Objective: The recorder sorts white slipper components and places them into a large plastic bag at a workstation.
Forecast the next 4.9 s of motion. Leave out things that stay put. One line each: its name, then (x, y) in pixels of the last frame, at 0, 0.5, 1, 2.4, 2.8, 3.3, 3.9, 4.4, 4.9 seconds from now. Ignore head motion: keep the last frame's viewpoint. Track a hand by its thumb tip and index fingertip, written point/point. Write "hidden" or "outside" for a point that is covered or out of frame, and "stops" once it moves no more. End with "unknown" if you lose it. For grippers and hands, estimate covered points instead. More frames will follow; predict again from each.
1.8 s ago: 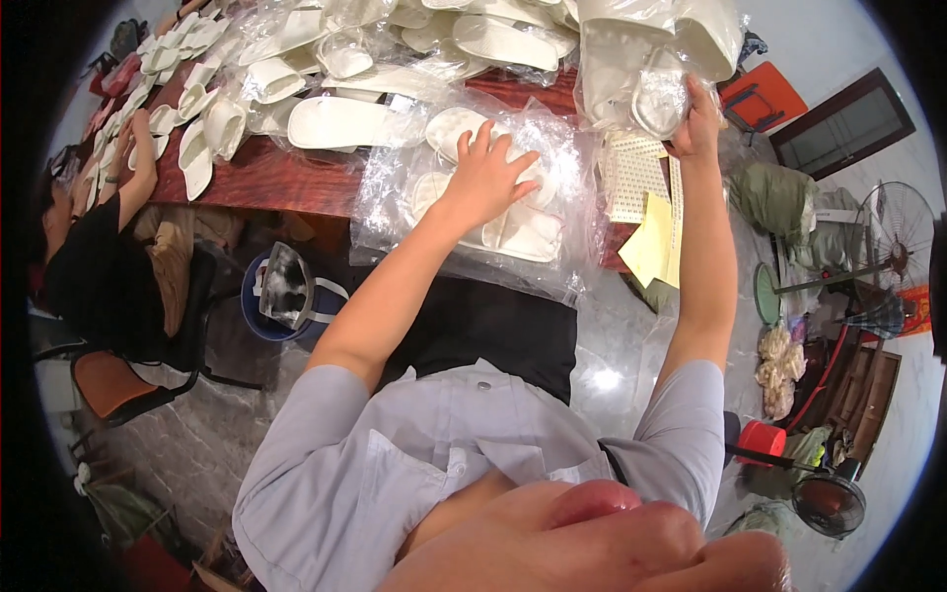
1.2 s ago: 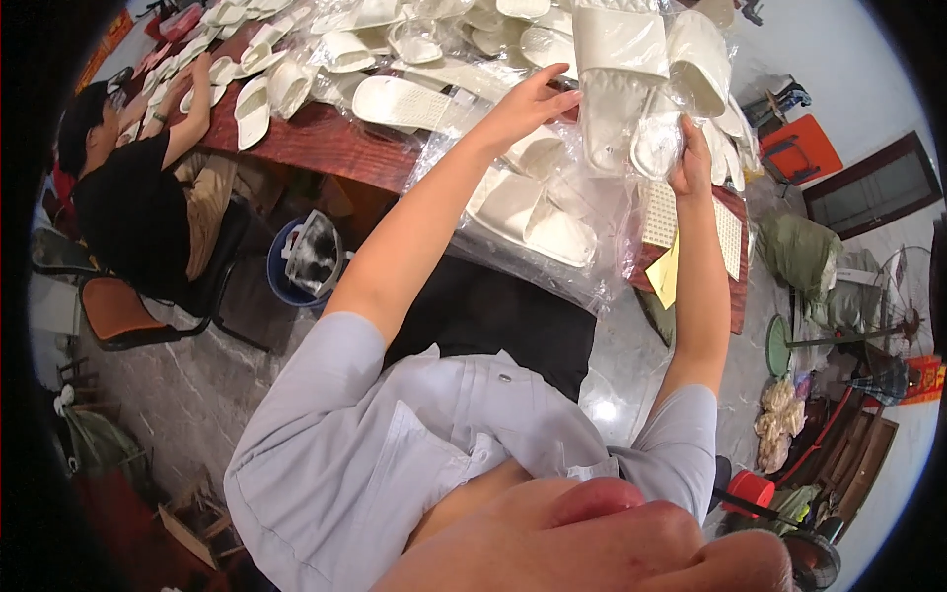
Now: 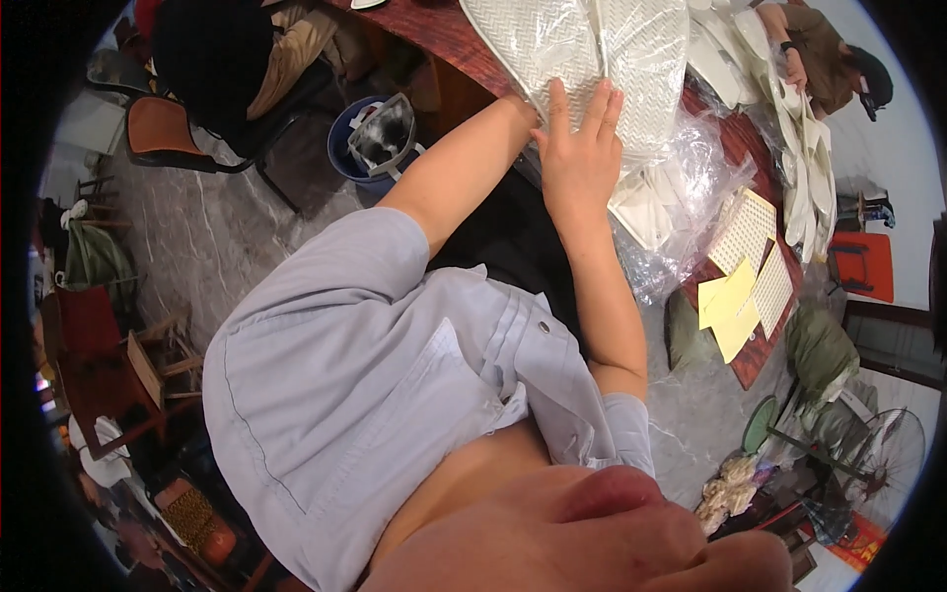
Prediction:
pair of white slippers wrapped in clear plastic: (592, 62) (590, 60) (588, 38) (769, 139) (786, 144) (815, 143) (816, 139) (814, 126) (801, 112)
left hand: (598, 76)/(605, 34) (599, 66)/(602, 26) (615, 41)/(611, 1) (628, 63)/(638, 71) (644, 119)/(652, 106) (622, 145)/(635, 126) (617, 149)/(632, 128) (610, 153)/(627, 131) (606, 155)/(624, 132)
right hand: (538, 133)/(559, 84) (538, 138)/(556, 89) (556, 150)/(574, 92) (721, 189)/(747, 175) (738, 197)/(753, 185) (789, 182)/(788, 166) (799, 161)/(796, 150) (799, 145)/(797, 138) (796, 141)/(788, 132)

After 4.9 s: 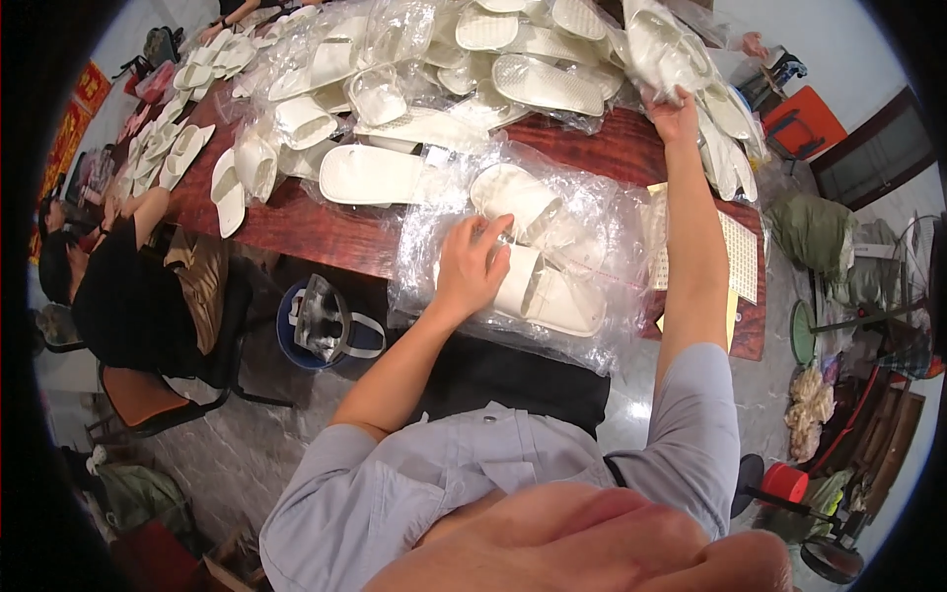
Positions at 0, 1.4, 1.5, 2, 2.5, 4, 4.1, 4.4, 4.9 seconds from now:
left hand: (506, 253)/(508, 220) (471, 210)/(468, 186) (472, 211)/(469, 186) (470, 214)/(468, 189) (495, 214)/(488, 176) (451, 172)/(447, 163) stops
right hand: (678, 88)/(666, 82) (607, 256)/(613, 230) (580, 265)/(592, 240) (654, 257)/(658, 259) (654, 262)/(667, 254) (640, 260)/(646, 254) (637, 256)/(642, 252) (630, 246)/(617, 220) (651, 265)/(634, 247)

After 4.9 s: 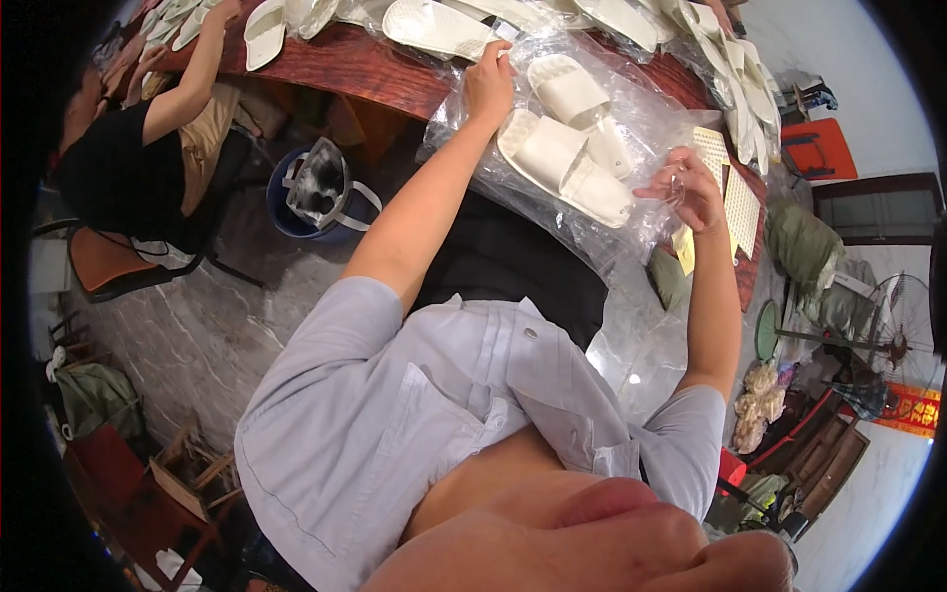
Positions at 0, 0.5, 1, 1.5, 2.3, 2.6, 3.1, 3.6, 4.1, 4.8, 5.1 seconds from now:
pair of white slippers: (571, 136) (563, 131) (586, 136) (606, 153) (654, 180) (722, 193) (369, 174) (618, 98) (616, 130) stops
clear plastic bag: (589, 145) (587, 139) (585, 137) (575, 134) (583, 144) (592, 141) (595, 142) (555, 163) stops
left hand: (509, 59)/(509, 48) (526, 70)/(518, 59) (517, 66)/(508, 71) (525, 50)/(516, 38) (586, 135)/(598, 106) (591, 141)/(601, 111) (591, 146)/(591, 118) (589, 141)/(586, 104) (579, 85)/(580, 60) (581, 114)/(575, 78) (589, 102)/(584, 64)
right hand: (680, 180)/(669, 160) (564, 160)/(555, 147) (598, 162)/(586, 146) (603, 172)/(590, 156) (654, 194)/(642, 171) (727, 215)/(724, 192) (412, 171)/(391, 147) (635, 109)/(626, 92) (602, 124)/(616, 123) (648, 170)/(649, 166) (637, 171)/(643, 168)

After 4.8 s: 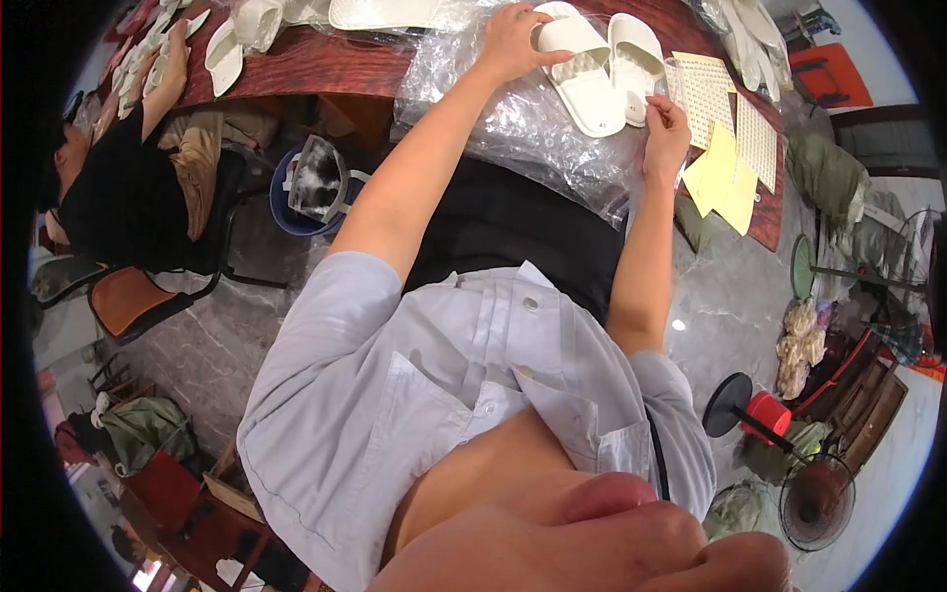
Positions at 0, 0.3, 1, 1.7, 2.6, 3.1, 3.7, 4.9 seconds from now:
pair of white slippers: (604, 68) (609, 66) (608, 66) (609, 68) (610, 67) (606, 70) (607, 55) (461, 44)
left hand: (566, 59)/(552, 24) (569, 45)/(556, 7) (576, 62)/(563, 24) (574, 63)/(562, 27) (573, 64)/(563, 29) (568, 61)/(566, 26) (628, 64)/(626, 24) (476, 13)/outside
right hand: (649, 107)/(650, 103) (638, 110)/(644, 106) (634, 109)/(643, 107) (634, 107)/(643, 108) (636, 108)/(647, 111) (632, 105)/(640, 104) (632, 107)/(640, 106) (659, 115)/(669, 99)

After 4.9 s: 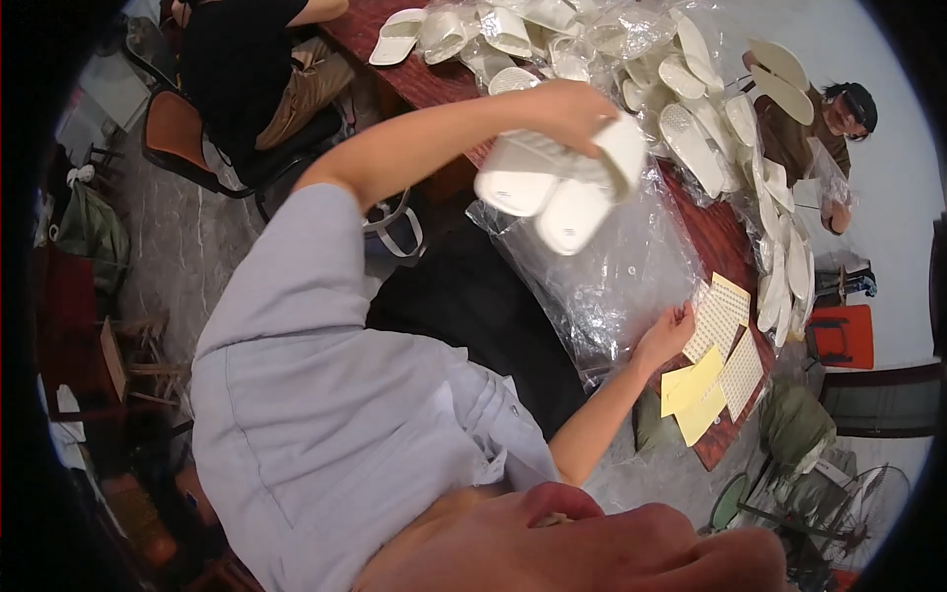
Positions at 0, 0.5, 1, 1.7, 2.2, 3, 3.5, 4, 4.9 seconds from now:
pair of white slippers: (562, 175) (462, 72) (386, 13) (386, 13) (386, 13) (386, 13) (386, 13) (386, 13) hidden
pair of white slippers: (691, 148) (691, 148) (691, 148) (691, 148) (688, 142) (787, 163) (635, 240) (625, 232) (622, 264)
clear plastic bag: (690, 154) (690, 154) (690, 154) (690, 154) (686, 147) (786, 172) (640, 251) (628, 247) (626, 272)
left hand: (587, 157)/(608, 124) outside (653, 315)/(673, 310) (643, 330)/(665, 305) (645, 336)/(665, 309) (643, 325)/(678, 318) (684, 342)/(680, 318) (658, 364)/(689, 333) (639, 221)/(653, 204)
right hand: (672, 314)/(688, 304) (662, 315)/(672, 309) (660, 316)/(668, 308) (690, 263)/(700, 240) (672, 183)/(698, 138) (812, 192)/(832, 187) (687, 208)/(687, 183) (673, 257)/(673, 242) (686, 359)/(686, 336)

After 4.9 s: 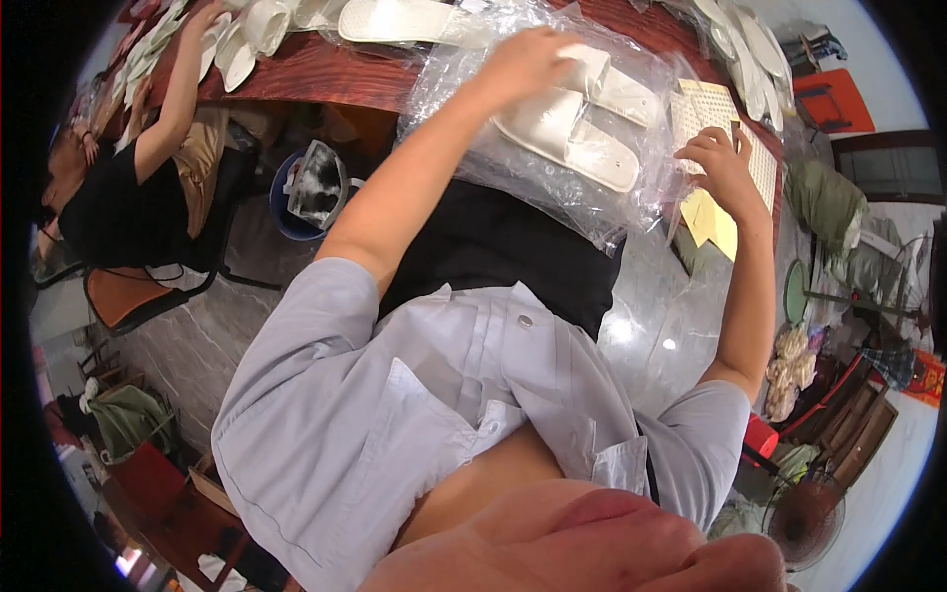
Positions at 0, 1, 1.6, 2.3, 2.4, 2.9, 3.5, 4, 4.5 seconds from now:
pair of white slippers: (580, 115) (579, 103) (571, 98) (575, 106) (584, 109) (641, 140) (650, 142) (721, 124) (614, 66)
clear plastic bag: (589, 121) (587, 108) (583, 105) (587, 113) (573, 109) (558, 107) (552, 98) (541, 106) (533, 94)
left hand: (574, 65)/(580, 42) (528, 51)/(531, 32) (522, 43)/(523, 23) (514, 47)/(522, 28) (507, 43)/(515, 25) (493, 41)/(502, 25) (609, 139)/(616, 99) (593, 120)/(607, 86) (593, 118)/(596, 79)
right hand: (694, 182)/(683, 159) (657, 138)/(656, 122) (677, 138)/(669, 122) (580, 128)/(578, 121) (588, 122)/(577, 111) (655, 152)/(647, 142) (660, 146)/(654, 137) (691, 131)/(686, 107) (624, 74)/(616, 62)

